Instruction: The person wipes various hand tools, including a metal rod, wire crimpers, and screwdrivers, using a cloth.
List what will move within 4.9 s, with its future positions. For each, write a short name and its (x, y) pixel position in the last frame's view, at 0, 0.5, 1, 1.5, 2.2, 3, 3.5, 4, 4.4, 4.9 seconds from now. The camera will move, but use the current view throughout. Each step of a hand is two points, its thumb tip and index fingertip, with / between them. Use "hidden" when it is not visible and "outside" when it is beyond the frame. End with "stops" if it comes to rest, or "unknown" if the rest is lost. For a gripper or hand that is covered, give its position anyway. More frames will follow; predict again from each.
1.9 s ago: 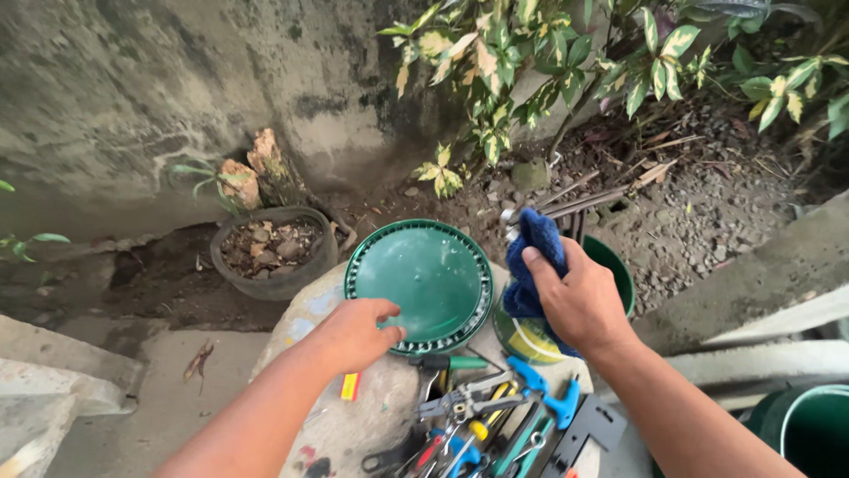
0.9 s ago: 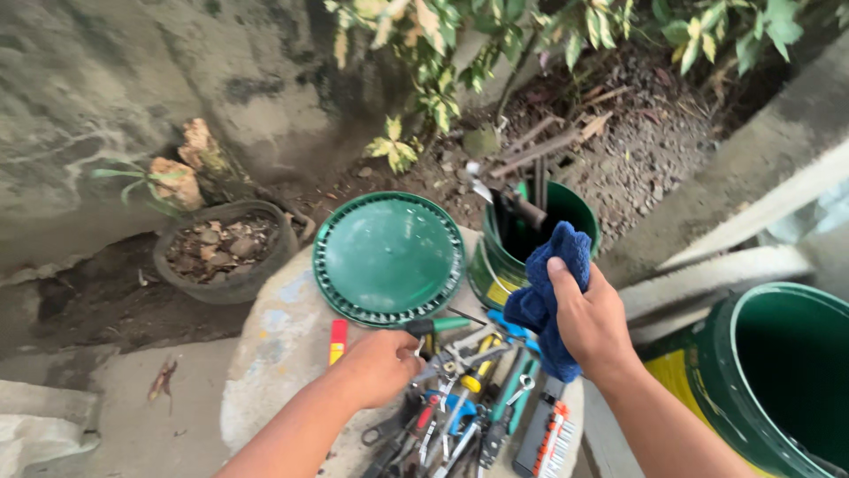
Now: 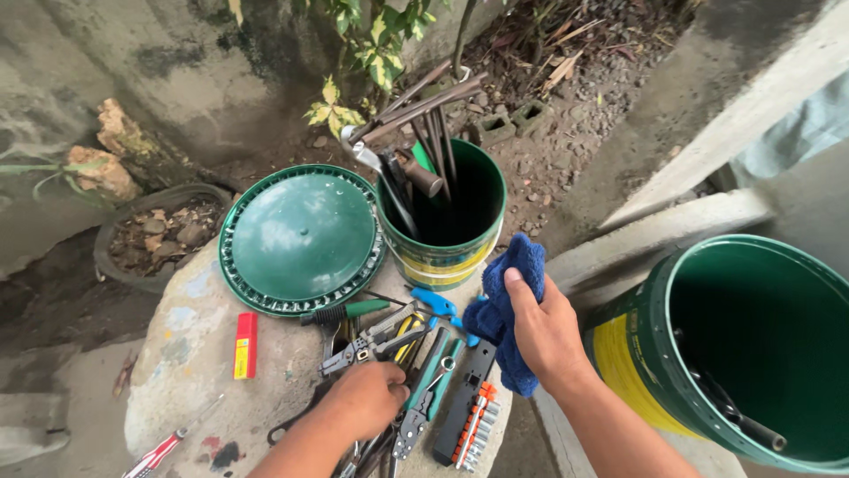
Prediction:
blue cloth: (508, 303) (509, 301) (513, 306) (502, 311) (485, 328) (471, 315) (429, 325) (317, 382) (280, 414) (239, 438)
green-handled wire crimper: (427, 392) (427, 392) (427, 392) (426, 383) (426, 380) (385, 366) (276, 421) (48, 429) (23, 424) (47, 385)
left hand: (404, 391)/(400, 378) (402, 385)/(397, 384) (412, 406)/(404, 389) (419, 403)/(401, 400) (409, 405)/(400, 387) (375, 347)/(376, 359) (276, 358)/(304, 378) (81, 318)/(146, 350) (139, 379)/(160, 359) (147, 371)/(167, 334)
right hand: (512, 273)/(502, 281) (515, 269)/(504, 276) (521, 273)/(510, 283) (508, 278)/(496, 287) (492, 292)/(480, 300) (492, 277)/(474, 280) (437, 275)/(426, 282) (310, 331)/(318, 328) (270, 367)/(285, 356) (195, 418)/(225, 395)

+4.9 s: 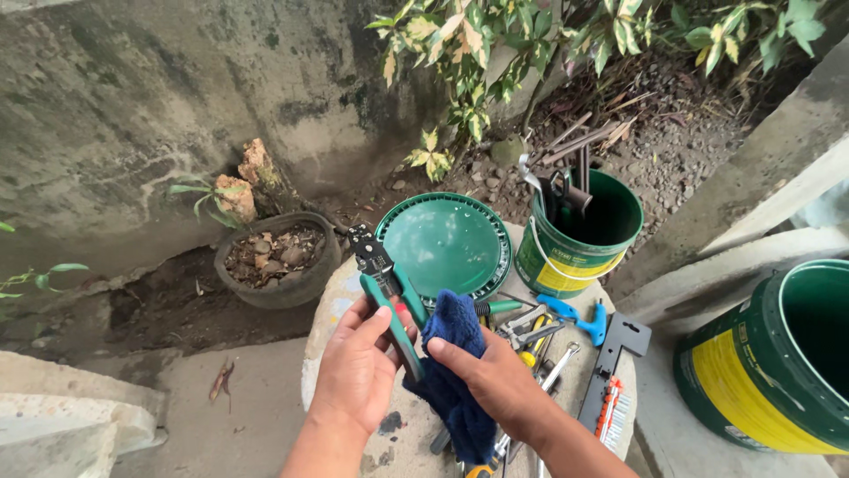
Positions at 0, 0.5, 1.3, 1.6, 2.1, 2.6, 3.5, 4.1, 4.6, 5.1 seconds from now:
blue cloth: (455, 365) (441, 345) (428, 334) (437, 334) (434, 338) (488, 323) (454, 323) (444, 304) (450, 347) (447, 358)
green-handled wire crimper: (387, 289) (394, 287) (387, 286) (396, 281) (393, 284) (395, 288) (403, 301) (403, 305) (378, 296) (373, 299)
left hand: (383, 312)/(383, 290) (360, 282)/(385, 281) (354, 258)/(387, 250) (367, 262)/(403, 253) (385, 279)/(415, 270) (391, 303)/(402, 272) (381, 268)/(407, 293) (390, 270)/(409, 289) (351, 268)/(376, 285) (347, 273)/(371, 289)
right hand: (434, 342)/(431, 338) (399, 382)/(417, 318) (397, 383)/(428, 320) (398, 383)/(428, 322) (395, 390)/(431, 338) (486, 280)/(478, 283) (441, 291)/(425, 291) (428, 282)/(430, 287) (427, 317)/(422, 323) (421, 333)/(417, 329)

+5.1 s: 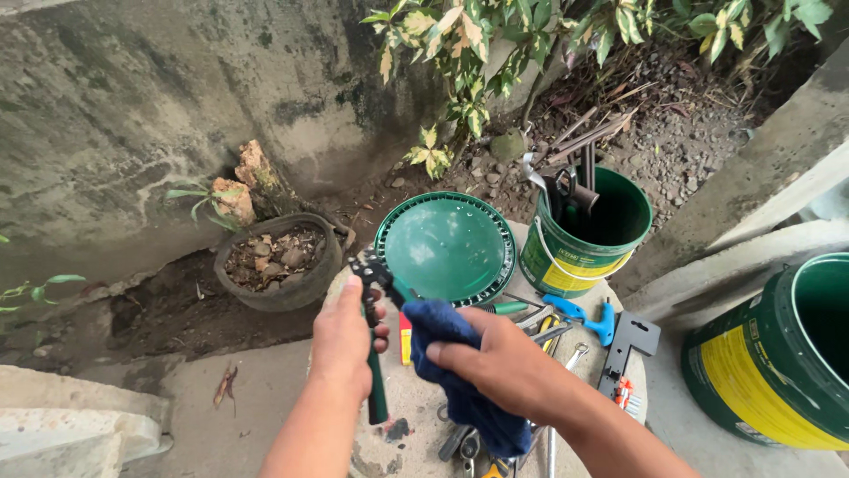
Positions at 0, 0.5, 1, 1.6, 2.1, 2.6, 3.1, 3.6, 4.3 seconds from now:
blue cloth: (459, 369) (460, 299) (466, 330) (475, 366) (455, 306) (413, 312) (424, 248) (471, 346) (485, 319)
green-handled wire crimper: (379, 305) (429, 320) (421, 312) (387, 292) (417, 303) (397, 283) (405, 299) (390, 301) (432, 292)
left hand: (352, 280)/(377, 295) (415, 283)/(437, 303) (403, 274)/(424, 294) (355, 260)/(379, 279) (400, 261)/(420, 286) (383, 241)/(408, 269) (404, 257)/(421, 268) (385, 253)/(390, 263) (421, 238)/(432, 258)
right hand: (432, 345)/(427, 339) (445, 280)/(447, 290) (443, 309)/(447, 316) (447, 320)/(442, 331) (432, 266)/(431, 282) (415, 338)/(413, 297) (426, 245)/(429, 226) (446, 317)/(433, 316) (460, 290)/(437, 290)

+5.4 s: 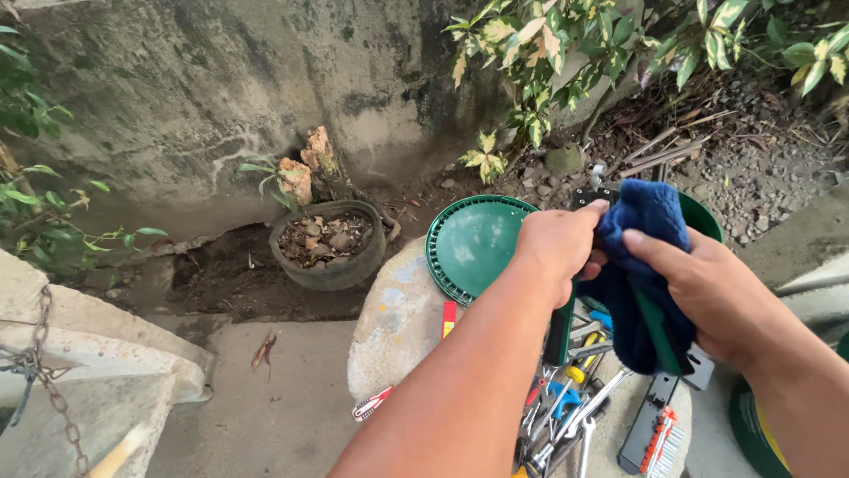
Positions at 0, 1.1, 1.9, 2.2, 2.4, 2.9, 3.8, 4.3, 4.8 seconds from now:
blue cloth: (643, 272) (631, 319) (596, 301) (595, 306) (591, 335) (567, 300) (567, 345) (688, 260) (604, 323)
green-handled wire crimper: (593, 266) (564, 257) (551, 285) (550, 280) (541, 268) (518, 274) (493, 275) (507, 271) (506, 281)
left hand: (603, 202)/(604, 234) (559, 203)/(563, 229) (575, 224)/(572, 250) (563, 217)/(563, 241) (545, 210)/(548, 237) (527, 240)/(532, 253) (482, 215)/(497, 244) (456, 222)/(481, 233) (469, 214)/(495, 233)
right hand: (633, 235)/(617, 238) (622, 272)/(599, 277) (594, 260)/(578, 263) (595, 262)/(576, 262) (586, 289)/(566, 282) (557, 291)/(562, 277) (542, 322)/(538, 308) (702, 243)/(691, 226) (608, 290)/(601, 291)

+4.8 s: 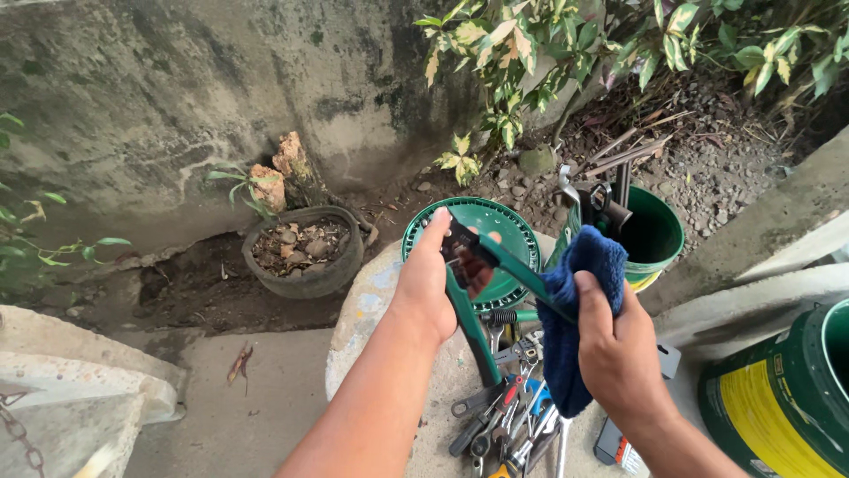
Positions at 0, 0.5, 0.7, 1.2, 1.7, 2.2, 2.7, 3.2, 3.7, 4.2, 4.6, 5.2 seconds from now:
blue cloth: (578, 312) (595, 312) (564, 271) (543, 257) (491, 301) (557, 271) (533, 260) (498, 283) (564, 259) (533, 243) (589, 234) (530, 238)
green-handled wire crimper: (483, 276) (489, 327) (506, 341) (514, 377) (490, 391) (487, 361) (507, 369) (492, 371) (494, 350) (513, 359) (499, 349) (503, 356)
left hand: (443, 212)/(470, 230) (495, 323)/(512, 298) (522, 348)/(535, 335) (531, 379)/(558, 366) (502, 384)/(522, 372) (491, 368)/(520, 339) (502, 377)/(537, 349) (494, 379)/(523, 354) (485, 366)/(519, 332) (506, 355)/(552, 341) (497, 360)/(541, 352) (505, 362)/(536, 362)
right hand: (581, 280)/(575, 281) (597, 276)/(589, 281) (569, 273)/(557, 258) (522, 248)/(528, 247) (474, 317)/(484, 263) (577, 225)/(541, 238) (516, 257)/(520, 250) (477, 290)/(486, 260) (575, 212)/(551, 225) (507, 247)/(515, 234) (598, 189)/(581, 203) (505, 245)/(519, 239)

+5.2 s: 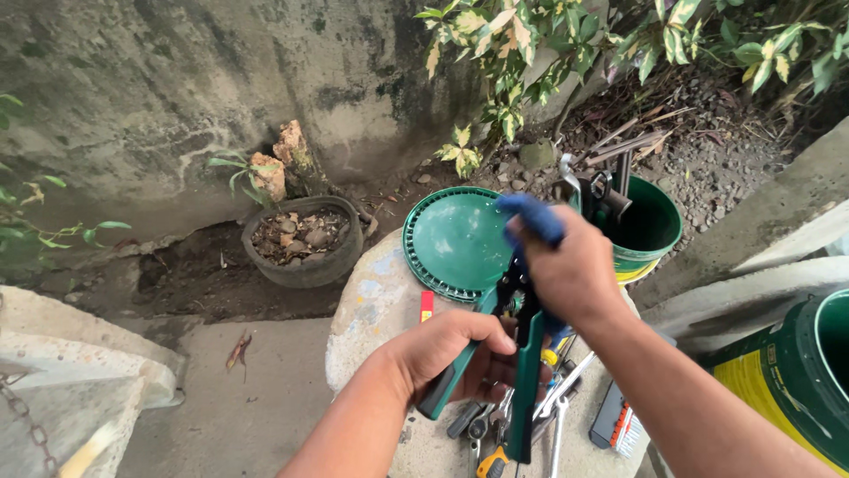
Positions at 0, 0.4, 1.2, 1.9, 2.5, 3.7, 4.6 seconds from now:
blue cloth: (533, 226) (576, 249) (543, 263) (521, 246) (527, 258) (566, 262) (522, 277)
green-handled wire crimper: (504, 339) (479, 317) (465, 309) (478, 327) (467, 330) (453, 327) (459, 340)
left hand: (506, 344)/(537, 345) (477, 272)/(510, 323) (445, 258)/(493, 298) (476, 269)/(500, 329) (463, 277)/(491, 326) (433, 273)/(476, 320) (440, 260)/(477, 330)
right hand: (508, 232)/(521, 227) (584, 197)/(558, 215) (539, 209)/(522, 232) (486, 254)/(503, 229) (501, 239)/(497, 232) (578, 206)/(545, 226) (490, 247)/(491, 245)

